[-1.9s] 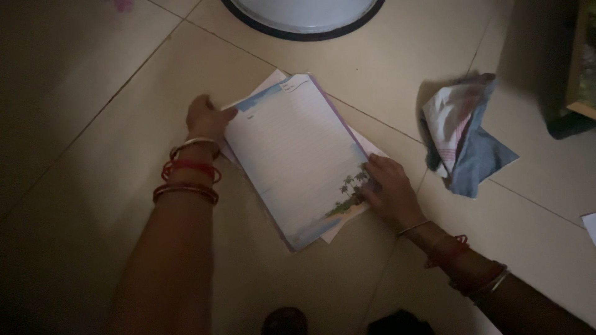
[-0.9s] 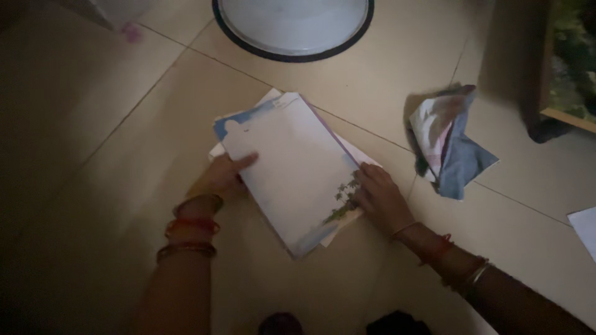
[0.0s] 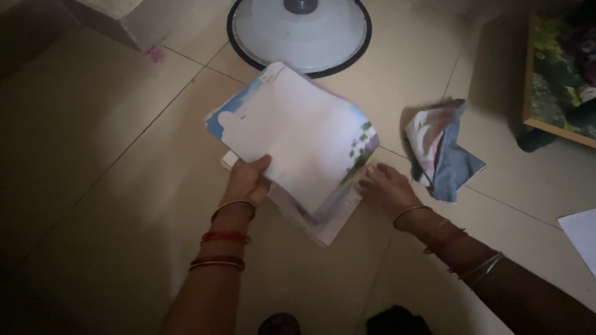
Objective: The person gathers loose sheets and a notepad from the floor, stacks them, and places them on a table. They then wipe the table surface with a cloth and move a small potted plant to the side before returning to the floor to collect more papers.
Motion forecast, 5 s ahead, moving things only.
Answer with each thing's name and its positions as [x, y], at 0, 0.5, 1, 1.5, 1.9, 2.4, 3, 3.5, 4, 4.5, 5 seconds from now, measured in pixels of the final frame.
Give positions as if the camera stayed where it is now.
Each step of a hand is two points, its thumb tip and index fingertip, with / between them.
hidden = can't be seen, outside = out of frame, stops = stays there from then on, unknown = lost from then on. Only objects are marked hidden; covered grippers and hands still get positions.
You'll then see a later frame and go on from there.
stack of papers with beach-print top sheet: [294, 141] [305, 166] [304, 170] [304, 171] [302, 172] stops
left hand: [270, 156]/[265, 142] [272, 170]/[267, 164] [262, 169]/[258, 170] [245, 169]/[244, 172] [239, 168]/[243, 171] [242, 172]/[244, 178] [243, 174]/[243, 177] [243, 174]/[242, 178] [243, 172]/[243, 178] [244, 174]/[248, 183] [247, 176]/[247, 183]
right hand: [372, 167]/[372, 166] [368, 178]/[366, 174] [363, 192]/[361, 184] [363, 194]/[363, 184] [366, 191]/[373, 182] [372, 188]/[386, 166] [375, 188]/[383, 171] [376, 188]/[383, 176] [366, 185]/[372, 167] [362, 178]/[369, 165] [359, 185]/[363, 159]

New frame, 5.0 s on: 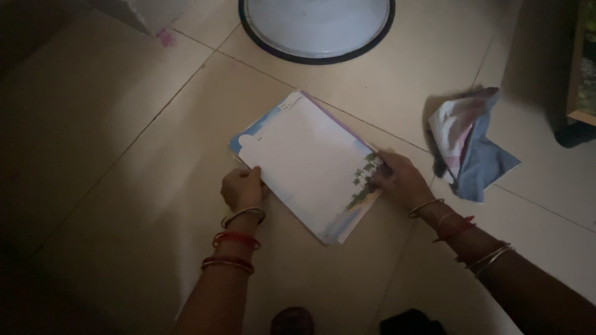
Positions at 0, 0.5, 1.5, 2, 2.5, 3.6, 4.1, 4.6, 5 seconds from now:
left hand: [257, 169]/[257, 176] [258, 171]/[263, 181] [261, 169]/[265, 178] [263, 170]/[267, 178] [265, 168]/[268, 177] [261, 161]/[266, 170] [298, 170]/[291, 173] [289, 158]/[292, 165] [254, 171]/[269, 181]
right hand: [375, 180]/[379, 152] [374, 181]/[380, 152] [372, 150]/[380, 128] [363, 136]/[365, 123] [363, 134]/[364, 125] [357, 178]/[363, 140] [344, 180]/[346, 146] [320, 182]/[324, 179] [324, 181]/[329, 179]

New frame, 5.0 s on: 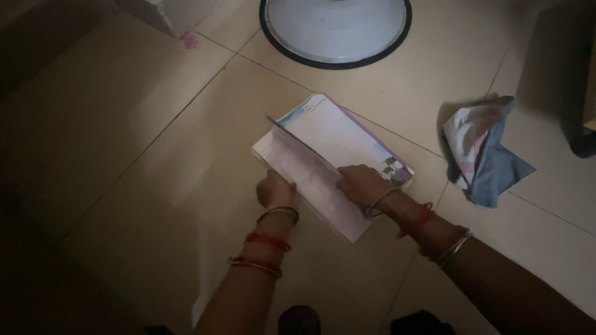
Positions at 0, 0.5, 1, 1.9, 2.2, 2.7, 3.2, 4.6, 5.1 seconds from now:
stack of papers with beach-print top sheet: [332, 163] [334, 163] [336, 162] [335, 162] [336, 162] [334, 162] [332, 163] [370, 133] [377, 90]
left hand: [271, 172]/[284, 182] [278, 167]/[284, 173] [279, 158]/[284, 166] [303, 185]/[309, 186] [300, 182]/[308, 187] [304, 170]/[305, 183] [310, 174]/[301, 185] [330, 118]/[318, 103] [319, 86]/[301, 95]
right hand: [339, 183]/[344, 182] [339, 187]/[342, 184] [338, 188]/[343, 184] [344, 181]/[349, 178] [331, 202]/[330, 189] [323, 233]/[325, 189] [327, 235]/[323, 188] [421, 105]/[427, 84] [427, 113]/[427, 95]

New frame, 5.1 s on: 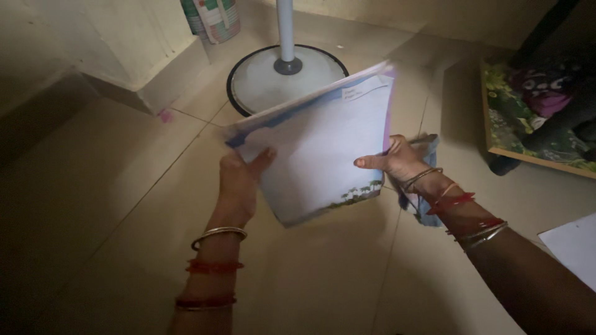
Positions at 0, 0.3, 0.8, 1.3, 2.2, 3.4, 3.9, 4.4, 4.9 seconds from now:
stack of papers with beach-print top sheet: [319, 151] [325, 185] [333, 141] [510, 22] hidden hidden hidden hidden hidden
left hand: [275, 151]/[264, 158] [286, 180]/[279, 169] [280, 133]/[275, 131] outside unknown
right hand: [357, 163]/[356, 151] [355, 177]/[356, 164] [383, 155]/[380, 143] outside/[576, 68] unknown

